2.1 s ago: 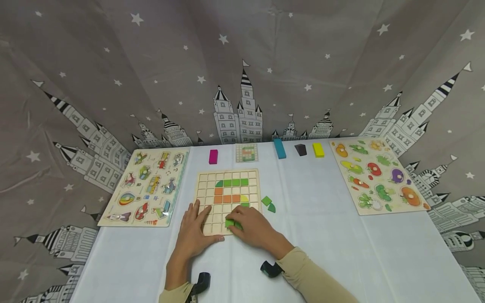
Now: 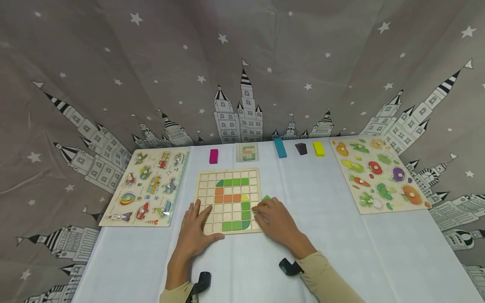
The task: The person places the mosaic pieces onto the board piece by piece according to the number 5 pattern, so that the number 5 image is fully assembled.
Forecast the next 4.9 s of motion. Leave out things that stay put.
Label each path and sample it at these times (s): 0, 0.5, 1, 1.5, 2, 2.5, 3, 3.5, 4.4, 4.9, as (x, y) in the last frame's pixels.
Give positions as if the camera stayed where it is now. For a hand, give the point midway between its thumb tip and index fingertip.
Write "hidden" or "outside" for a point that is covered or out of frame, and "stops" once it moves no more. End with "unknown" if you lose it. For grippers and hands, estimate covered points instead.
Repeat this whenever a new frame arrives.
dark green quarter-circle mosaic tile: hidden (274, 210) (275, 212) (275, 213) (275, 214) (272, 214) (226, 223) (216, 226) stops
right hand: (244, 213) (265, 210) (265, 212) (264, 213) (264, 216) (260, 215) (217, 223) (206, 226) stops

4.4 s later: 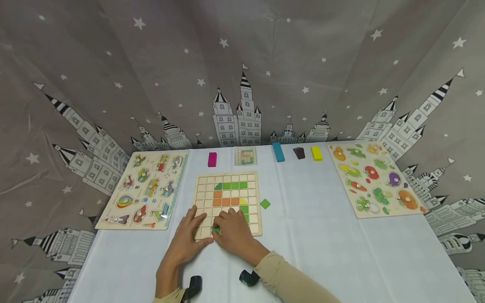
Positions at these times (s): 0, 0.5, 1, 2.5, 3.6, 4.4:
light green square mosaic tile: (265, 204) (265, 204) (265, 204) (266, 202) (217, 221) hidden
right hand: (206, 229) (206, 229) (208, 229) (256, 201) (206, 221) unknown

